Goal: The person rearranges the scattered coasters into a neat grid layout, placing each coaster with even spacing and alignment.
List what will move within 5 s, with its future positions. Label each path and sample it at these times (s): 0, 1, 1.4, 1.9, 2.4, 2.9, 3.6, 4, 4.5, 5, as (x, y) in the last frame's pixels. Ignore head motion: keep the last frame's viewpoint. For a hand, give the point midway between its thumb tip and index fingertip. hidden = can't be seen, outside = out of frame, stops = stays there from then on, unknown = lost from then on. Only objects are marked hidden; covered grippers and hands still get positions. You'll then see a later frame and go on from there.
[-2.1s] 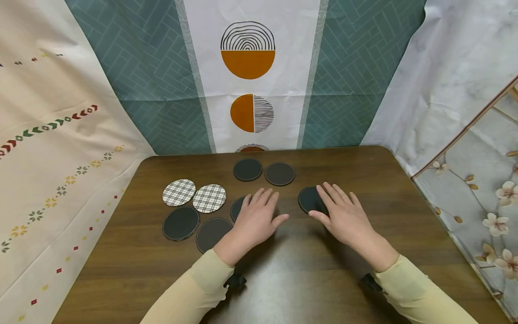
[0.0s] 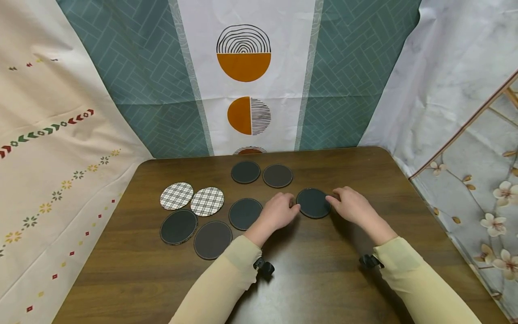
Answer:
black round coaster: (312, 203) (313, 203) (313, 204) (313, 204) (314, 204) (322, 211) (328, 212) stops
left hand: (294, 204) (297, 202) (299, 200) (296, 197) (296, 203) (304, 208) (310, 208) stops
right hand: (329, 196) (324, 199) (323, 200) (325, 200) (327, 199) (335, 206) (341, 208) stops

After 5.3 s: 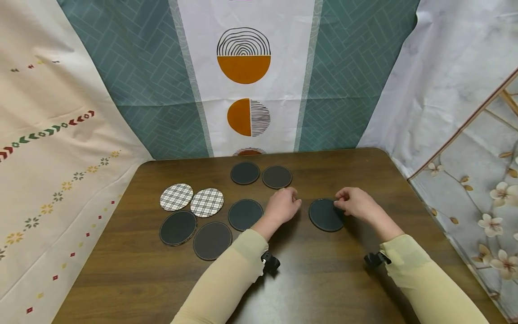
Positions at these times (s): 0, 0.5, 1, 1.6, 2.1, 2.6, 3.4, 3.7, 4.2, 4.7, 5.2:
dark brown round coaster: (277, 177) (277, 177) (277, 177) (277, 177) (278, 177) (278, 179) (278, 180) (280, 181) (285, 180) (298, 182) (310, 183)
left hand: (297, 198) (275, 180) (267, 178) (268, 177) (267, 176) (265, 176) (264, 178) (265, 179) (268, 181) (281, 185) (294, 187)
right hand: (334, 202) (316, 186) (301, 179) (291, 174) (289, 174) (289, 176) (290, 177) (292, 178) (298, 177) (311, 179) (323, 179)

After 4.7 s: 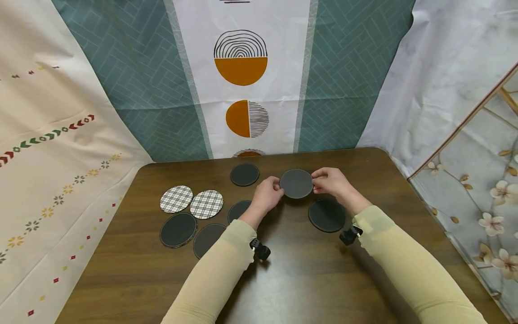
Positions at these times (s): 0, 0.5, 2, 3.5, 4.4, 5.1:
dark brown round coaster: (296, 183) (308, 183) (321, 185) (320, 186) stops
left hand: (279, 186) (292, 188) (307, 192) (303, 189) (302, 189) (302, 194)
right hand: (310, 179) (322, 180) (334, 180) stops

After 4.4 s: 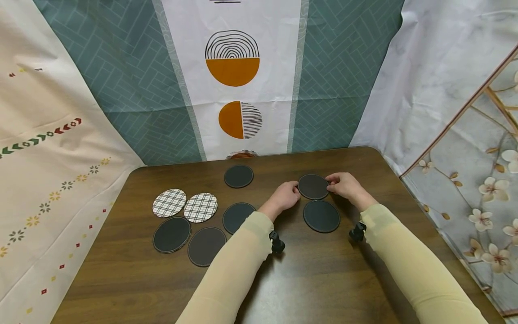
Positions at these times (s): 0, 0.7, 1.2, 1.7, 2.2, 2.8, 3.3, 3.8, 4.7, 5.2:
left hand: (297, 189) (296, 194) (280, 184) (262, 188) (241, 200) (225, 210) (226, 217) stops
right hand: (325, 184) (326, 183) (316, 182) (296, 189) (273, 199) (257, 210) (252, 214) stops

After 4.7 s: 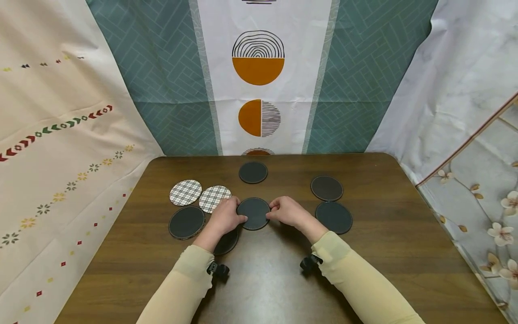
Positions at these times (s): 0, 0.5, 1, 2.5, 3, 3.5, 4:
black round coaster: (253, 213) (254, 213) (259, 207) (293, 206) (299, 210) (298, 212) (299, 214)
left hand: (240, 213) (242, 211) (247, 206) (279, 206) (284, 210) (284, 213) (284, 215)
right hand: (265, 213) (267, 211) (272, 206) (306, 202) (311, 207) stops

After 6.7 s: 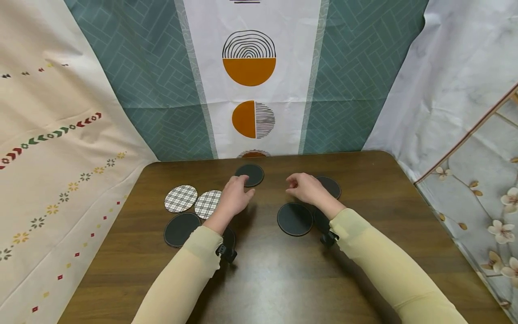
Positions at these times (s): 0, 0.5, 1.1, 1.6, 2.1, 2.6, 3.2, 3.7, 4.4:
left hand: (248, 184) (241, 175) (237, 172) (237, 171) (237, 172) (237, 172) (238, 173) (238, 174) (238, 178)
right hand: (285, 186) (277, 180) (271, 177) (267, 176) (264, 175) (262, 175) stops

